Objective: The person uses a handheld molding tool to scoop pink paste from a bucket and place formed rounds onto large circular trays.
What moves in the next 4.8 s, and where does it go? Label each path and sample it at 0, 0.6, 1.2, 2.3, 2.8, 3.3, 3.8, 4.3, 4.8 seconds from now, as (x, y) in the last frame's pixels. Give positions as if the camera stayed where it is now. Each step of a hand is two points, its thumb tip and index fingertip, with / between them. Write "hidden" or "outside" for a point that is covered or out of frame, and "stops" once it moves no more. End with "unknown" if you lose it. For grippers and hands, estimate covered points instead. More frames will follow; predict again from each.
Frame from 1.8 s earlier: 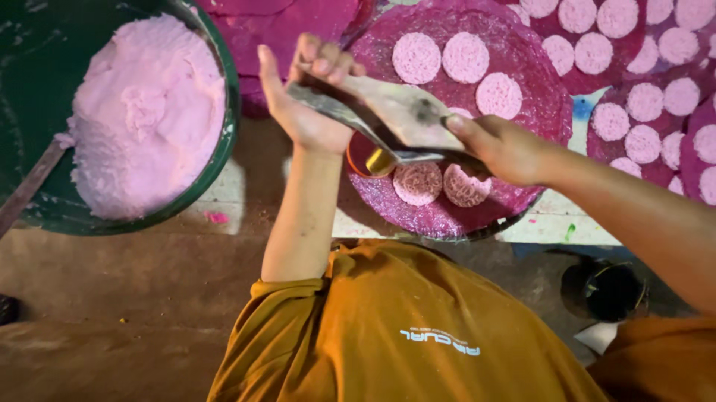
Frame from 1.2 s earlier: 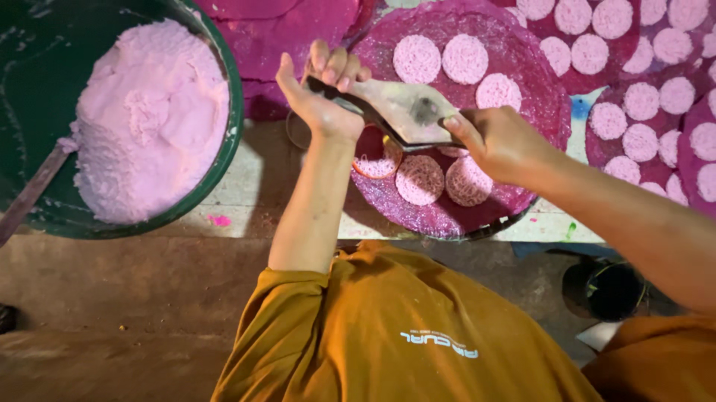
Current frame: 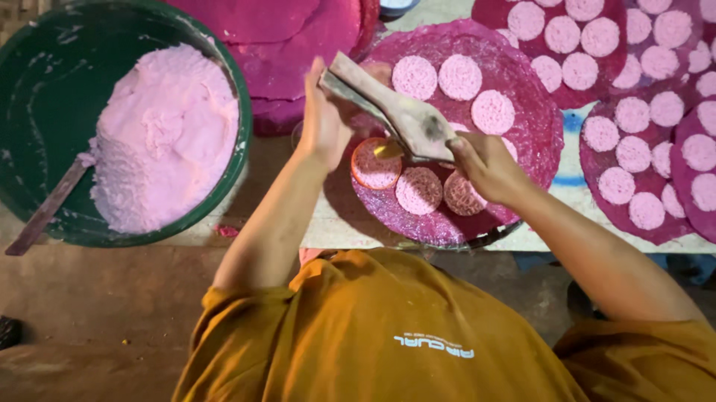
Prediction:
wooden press with brass nozzle: (405, 121) (479, 118) (596, 176) (316, 63) (309, 67) stops
orange ring mold: (377, 164) (381, 170) (388, 171) (344, 180) stops
magenta mat with paste rounds: (456, 125) (456, 125) (456, 125) (456, 125) (499, 155) (491, 163) (489, 159) (496, 161) (676, 227)
left hand: (315, 63)/(366, 76) (359, 182)/(360, 144) (387, 205)/(377, 134) (350, 189)/(344, 158) (381, 150)/(375, 140) (400, 117)/(403, 105) (423, 77)/(422, 66) (452, 58)/(446, 52) (599, 129)/(589, 122)
right hand: (454, 135)/(457, 161) (512, 162)/(474, 175) (593, 227)/(540, 215) (358, 96)/(360, 74) (537, 154)/(546, 152) (549, 166)/(555, 162) (543, 202)/(558, 192) (557, 185)/(561, 184) outside

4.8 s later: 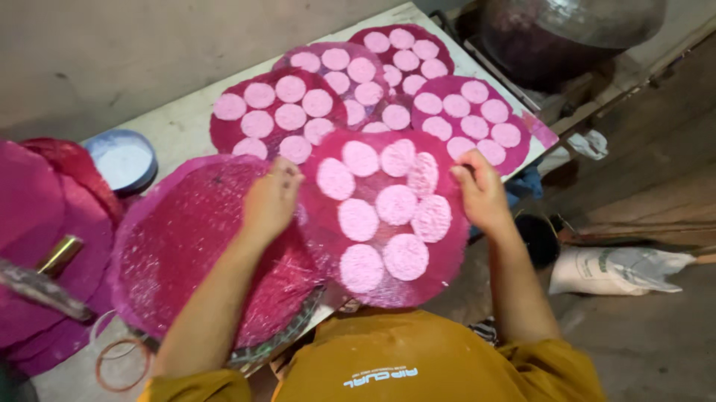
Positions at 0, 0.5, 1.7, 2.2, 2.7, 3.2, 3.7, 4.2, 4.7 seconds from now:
wooden press with brass nozzle: (43, 285) (43, 285) (43, 285) (43, 285) (43, 285) (43, 285) (59, 255) outside outside
orange ring mold: (122, 365) (122, 365) (122, 365) (118, 367) (114, 369) (198, 327) (237, 291) stops
magenta mat with paste rounds: (386, 214) (412, 177) (356, 182) stops
round woven tray lined with magenta mats: (213, 259) (213, 259) (249, 256) (217, 280) (200, 277) stops
left hand: (298, 176)/(291, 174) (347, 140)/(340, 138) (199, 322)/(188, 319) (169, 351)/(167, 337) (128, 392)/(122, 391) (151, 392)/(148, 376) outside outside outside
right hand: (454, 171)/(453, 170) (473, 147)/(472, 147) (328, 224)/(321, 227) (322, 256)/(320, 233) (390, 252)/(398, 239) (252, 281)/(245, 270) (75, 267)/(64, 237) outside outside

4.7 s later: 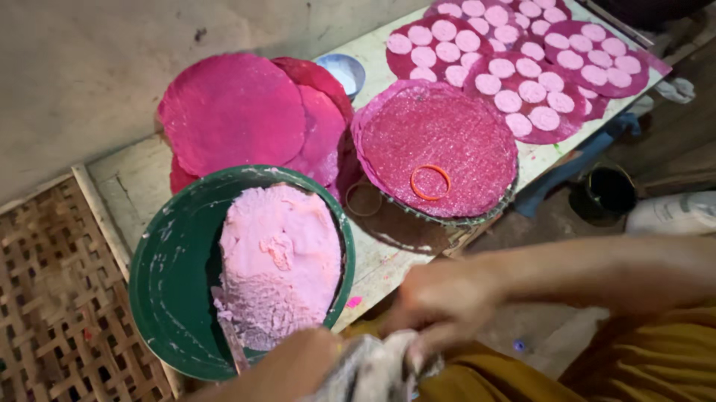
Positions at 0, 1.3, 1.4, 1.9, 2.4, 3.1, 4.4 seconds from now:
wooden press with brass nozzle: (369, 369) (101, 316) (100, 318) (92, 333) (103, 318) (209, 310) (169, 286)
wooden spatula: (233, 341) (202, 386) (209, 381) (243, 267) (300, 313) (293, 266) (234, 260)
left hand: (360, 379)/(363, 367) (133, 301)/(106, 292) (131, 301)/(98, 291) (117, 302)/(72, 291) (127, 301)/(90, 285) (246, 292)/(220, 259) (198, 264)/(167, 241)
right hand: (421, 381)/(402, 348) (218, 377)/(207, 355) (205, 385)/(204, 369) (262, 280)/(236, 271) (305, 325)/(272, 321) (257, 300)/(248, 291) (281, 266)/(258, 249)

